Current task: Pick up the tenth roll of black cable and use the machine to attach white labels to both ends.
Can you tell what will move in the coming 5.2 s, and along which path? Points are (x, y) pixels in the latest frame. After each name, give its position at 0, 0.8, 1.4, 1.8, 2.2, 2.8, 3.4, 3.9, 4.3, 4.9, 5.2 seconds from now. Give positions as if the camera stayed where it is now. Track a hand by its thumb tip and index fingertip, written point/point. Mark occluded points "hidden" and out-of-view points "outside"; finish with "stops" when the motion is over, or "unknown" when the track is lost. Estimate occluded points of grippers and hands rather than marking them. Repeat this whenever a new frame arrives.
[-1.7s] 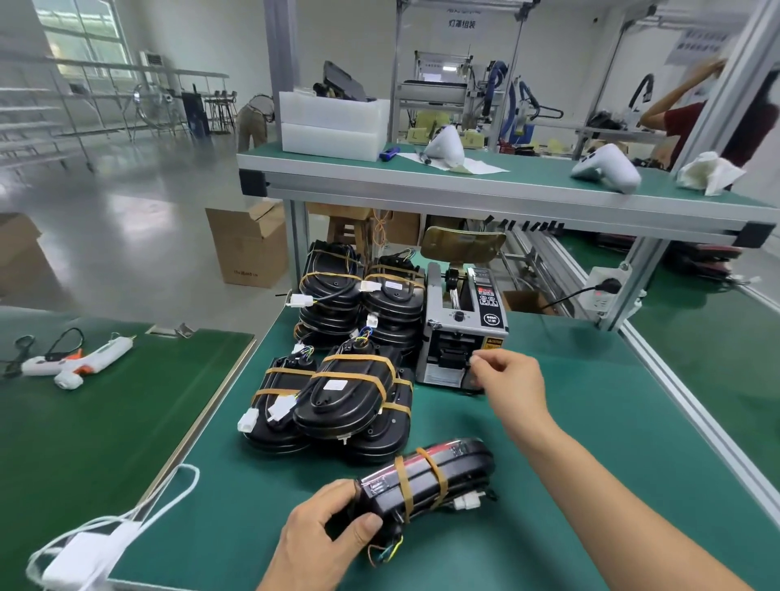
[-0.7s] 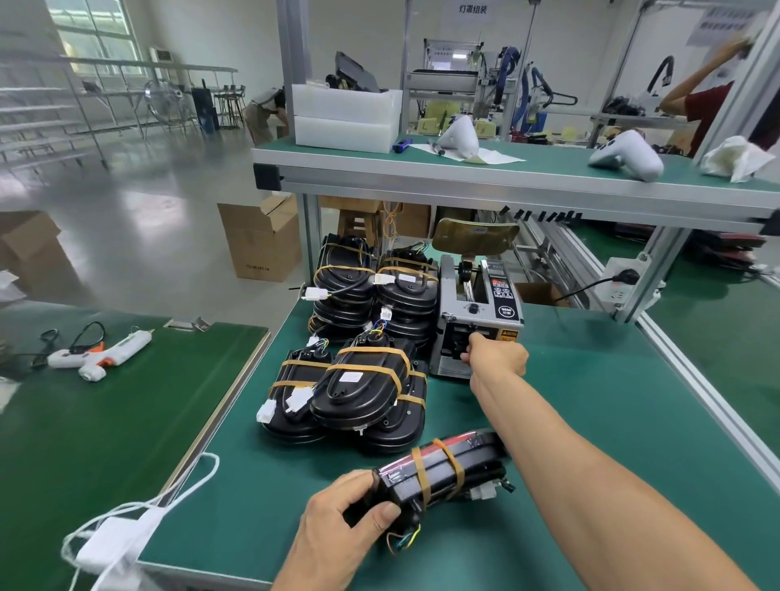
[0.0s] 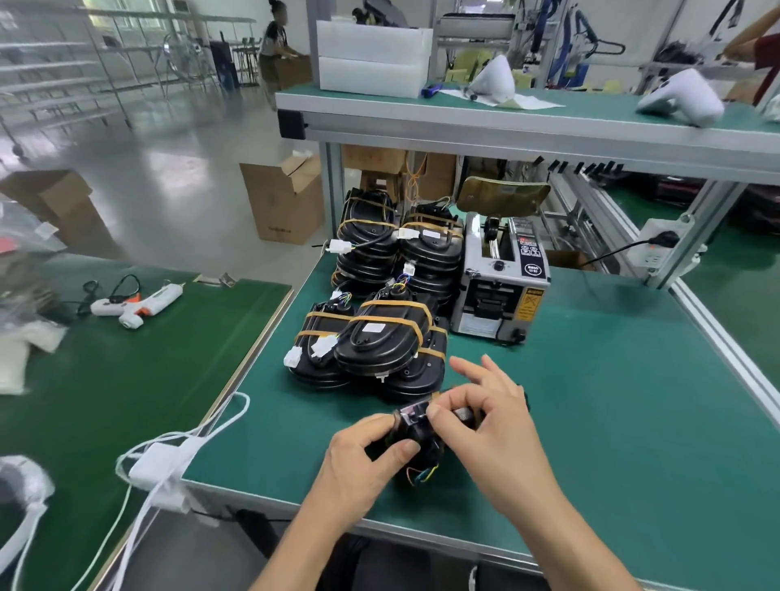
black oval lamp unit with rubber bands: (439, 429) (434, 429) (433, 430) (432, 433) (432, 431) (437, 427) (461, 415) stops
right hand: (430, 411)/(430, 427) (428, 409)/(429, 429) (425, 412)/(430, 433) (414, 409)/(424, 434) (414, 406)/(434, 418) (440, 386)/(455, 398) (499, 305)/(493, 309) (495, 298)/(500, 305) (491, 316)/(497, 319) (504, 387)/(505, 399) (503, 391)/(507, 404)

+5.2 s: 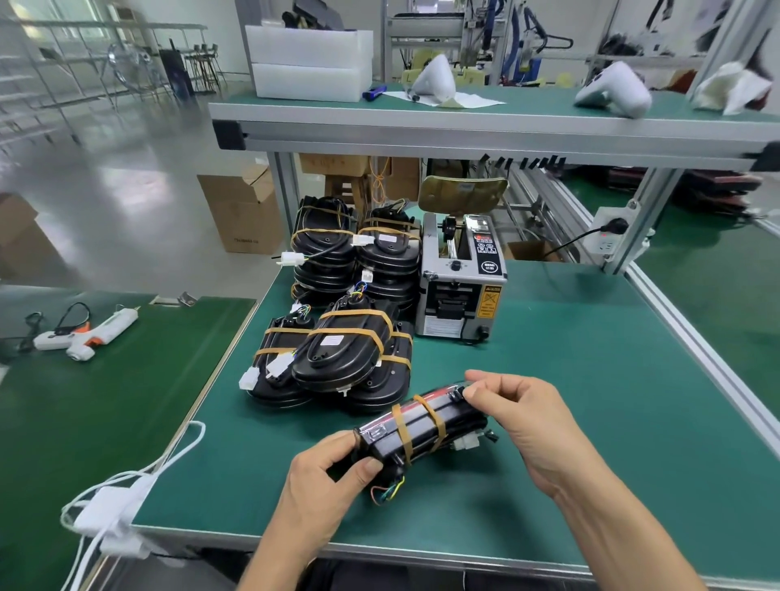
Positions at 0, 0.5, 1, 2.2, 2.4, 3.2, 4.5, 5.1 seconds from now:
black oval lamp unit with rubber bands: (422, 426) (421, 426) (420, 425) (422, 426) (418, 424) (418, 425) (386, 426) (388, 427)
left hand: (379, 454)/(382, 430) (381, 453)/(383, 431) (380, 455)/(384, 429) (383, 453)/(385, 429) (381, 452)/(384, 427) (382, 458)/(385, 433) (377, 460)/(367, 425) (378, 460)/(366, 422)
right hand: (464, 394)/(467, 408) (463, 394)/(464, 408) (461, 395)/(461, 407) (461, 386)/(465, 384) (451, 383)/(462, 366) (455, 395)/(451, 379) (467, 305)/(456, 307) (460, 301)/(458, 300)

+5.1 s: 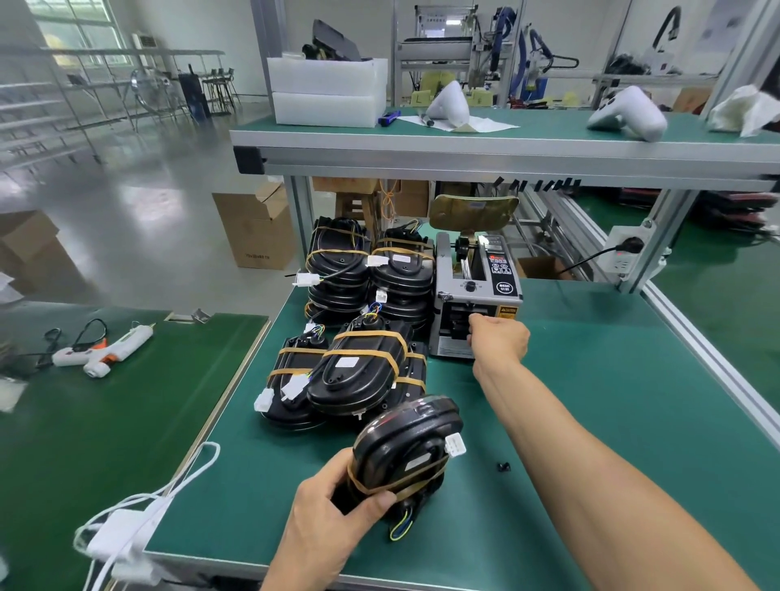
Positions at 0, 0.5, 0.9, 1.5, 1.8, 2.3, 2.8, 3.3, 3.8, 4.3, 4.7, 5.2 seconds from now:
right hand: (474, 321)/(473, 321) (474, 327)/(474, 333) (456, 384)/(456, 395) (432, 408)/(431, 425) (436, 410)/(431, 426) (434, 415)/(435, 435) (432, 411)/(433, 430) (430, 417)/(432, 423) (434, 421)/(434, 417) (424, 407)/(435, 403) (420, 413)/(431, 389) (417, 409)/(415, 407)

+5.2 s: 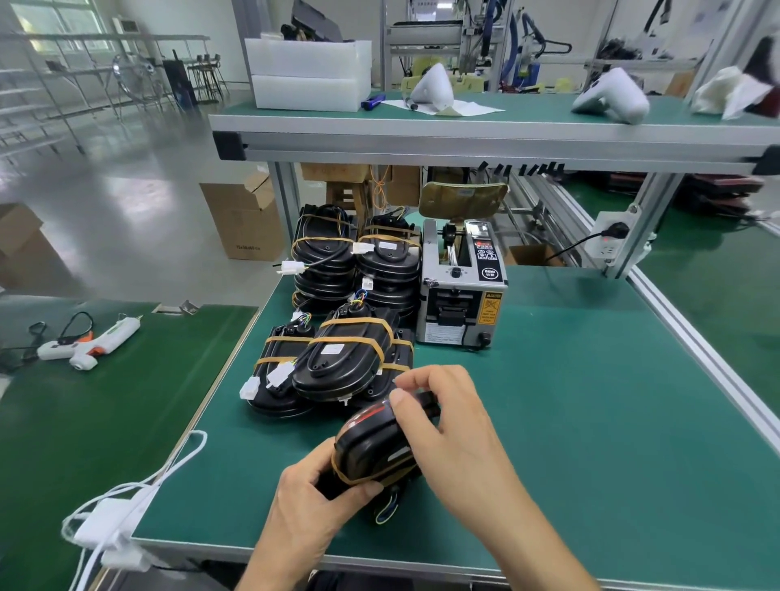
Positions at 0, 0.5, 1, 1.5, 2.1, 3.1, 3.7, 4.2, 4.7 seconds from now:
black oval lamp unit with rubber bands: (380, 447) (383, 437) (398, 411) (398, 432) (406, 430) (405, 429) (395, 441) stops
left hand: (383, 483)/(367, 435) (381, 482)/(366, 435) (386, 501)/(359, 413) (374, 499)/(368, 432) (392, 493)/(372, 421) stops
right hand: (398, 392)/(396, 390) (394, 397)/(391, 368) (363, 430)/(381, 372) (329, 465)/(341, 408) (467, 313)/(457, 312) (453, 326)/(457, 330) (405, 407)/(406, 418) (404, 408)/(404, 426) (405, 412)/(402, 425)

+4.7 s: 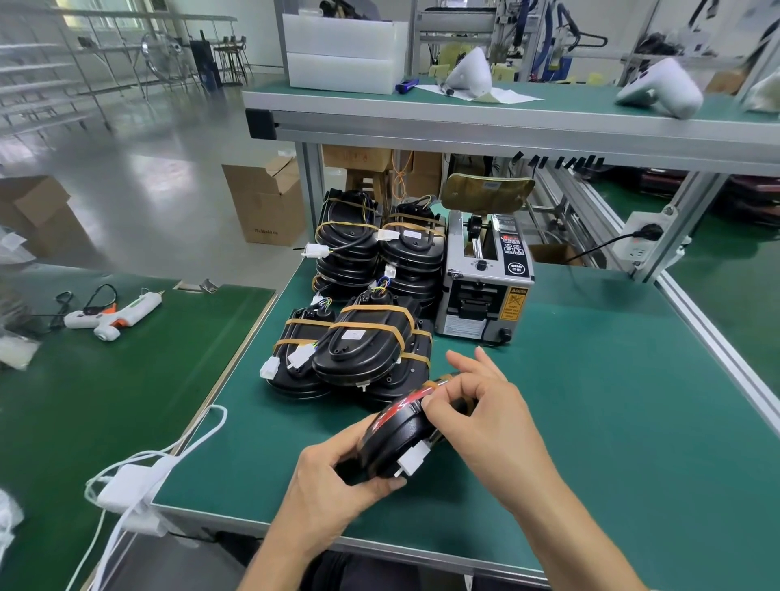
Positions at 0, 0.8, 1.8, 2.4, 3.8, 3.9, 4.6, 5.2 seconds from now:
black oval lamp unit with rubber bands: (412, 430) (425, 419) stops
left hand: (408, 478)/(393, 412) (407, 478)/(391, 411) (405, 482)/(391, 413) (410, 481)/(394, 412) (408, 481)/(393, 415) (408, 479)/(394, 415) (409, 479)/(393, 414) (407, 505)/(394, 410)
right hand: (427, 401)/(424, 414) (492, 323)/(485, 323) (480, 297)/(489, 306) (492, 371)/(497, 383) (481, 361)/(487, 378) (480, 361)/(487, 376) (467, 362)/(482, 351) (451, 365)/(455, 364)

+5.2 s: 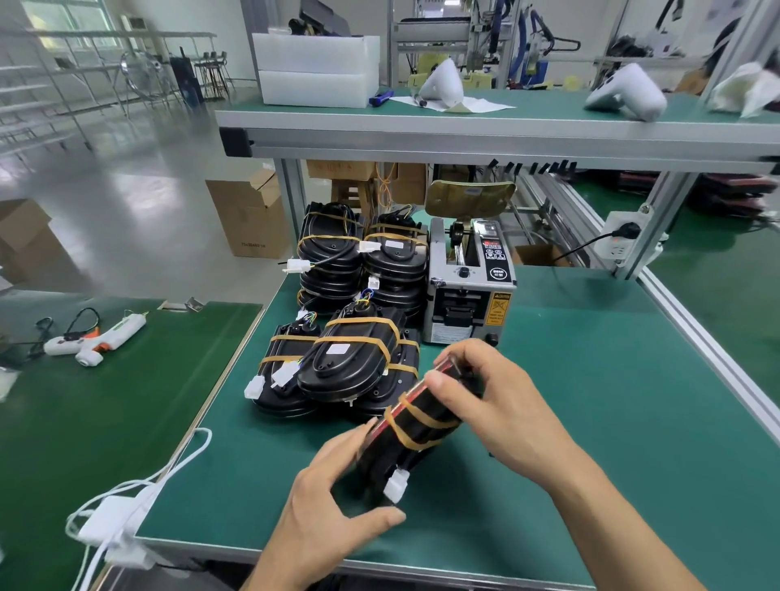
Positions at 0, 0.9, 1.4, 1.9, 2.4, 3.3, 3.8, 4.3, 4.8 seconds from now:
black oval lamp unit with rubber bands: (412, 429) (393, 431) stops
left hand: (398, 521)/(381, 424) (386, 480)/(374, 424) stops
right hand: (433, 377)/(438, 375) (479, 323)/(470, 319) (468, 308)/(464, 308) (463, 307)/(464, 309) (466, 361)/(466, 368) (432, 384)/(433, 396) (433, 389)/(431, 399) (436, 389)/(430, 392) (432, 369)/(439, 362)

